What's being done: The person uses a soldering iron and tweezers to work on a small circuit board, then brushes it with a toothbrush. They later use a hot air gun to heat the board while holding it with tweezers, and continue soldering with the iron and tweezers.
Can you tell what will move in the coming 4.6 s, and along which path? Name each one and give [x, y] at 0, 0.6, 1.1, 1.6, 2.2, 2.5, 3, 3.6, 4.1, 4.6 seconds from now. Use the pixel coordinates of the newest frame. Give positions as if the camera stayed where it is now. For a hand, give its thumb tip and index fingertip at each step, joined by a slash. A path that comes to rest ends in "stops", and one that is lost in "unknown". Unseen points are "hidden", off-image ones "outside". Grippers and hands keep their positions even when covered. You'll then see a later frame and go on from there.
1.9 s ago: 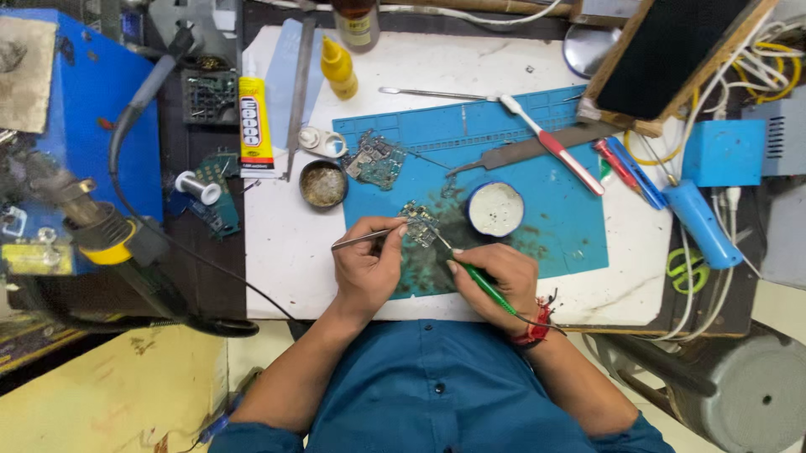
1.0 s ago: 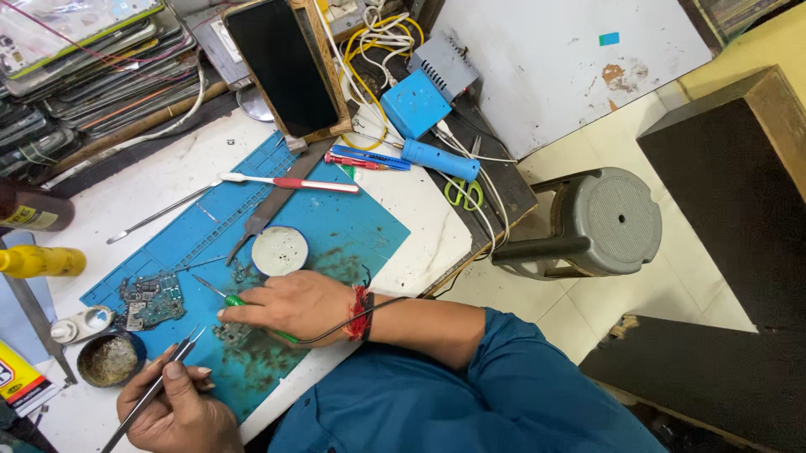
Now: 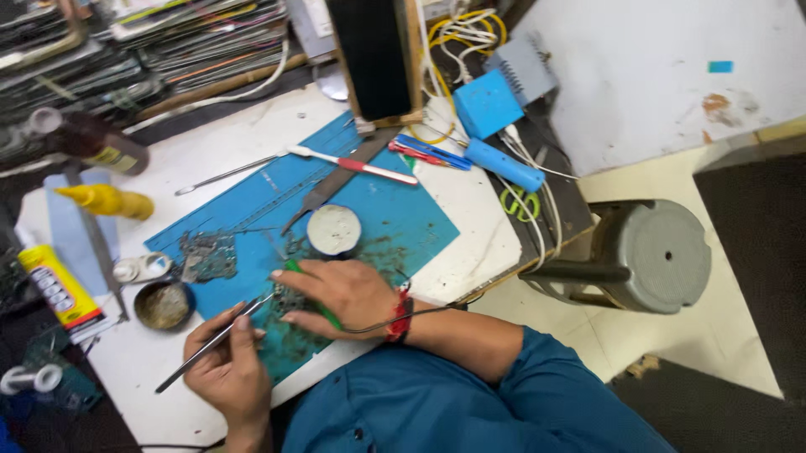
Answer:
green soldering iron: [310, 289] [357, 302] [349, 303] [349, 303] [347, 307] stops
metal tweezers: [214, 342] [229, 347] stops
left hand: [240, 318]/[228, 313] [253, 325]/[250, 319] stops
right hand: [294, 317]/[280, 270] [337, 303]/[338, 294] [327, 305]/[329, 299] [328, 302]/[330, 296] [326, 310]/[328, 303] stops

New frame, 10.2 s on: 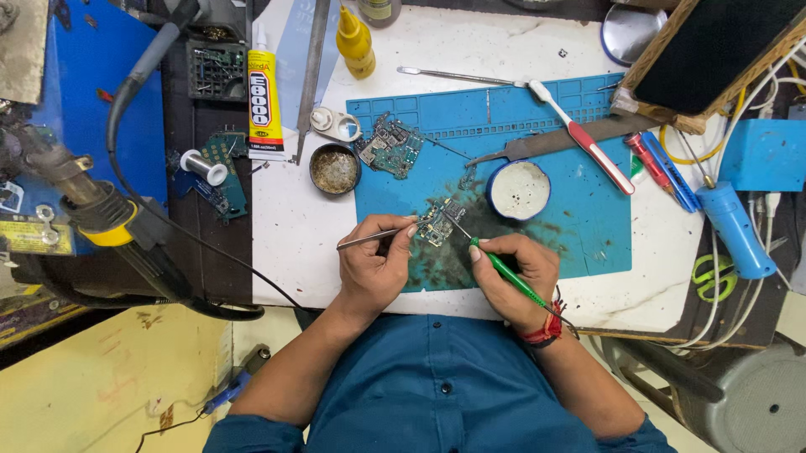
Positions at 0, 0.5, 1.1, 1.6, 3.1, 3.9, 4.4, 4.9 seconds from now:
green soldering iron: [499, 264] [499, 261] [499, 261] [501, 261] [518, 270] [499, 273] stops
right hand: [476, 249]/[482, 247] [480, 247]/[486, 242] [479, 245]/[484, 240] [480, 247]/[485, 242] [491, 257]/[498, 247] [474, 259]/[481, 256] stops

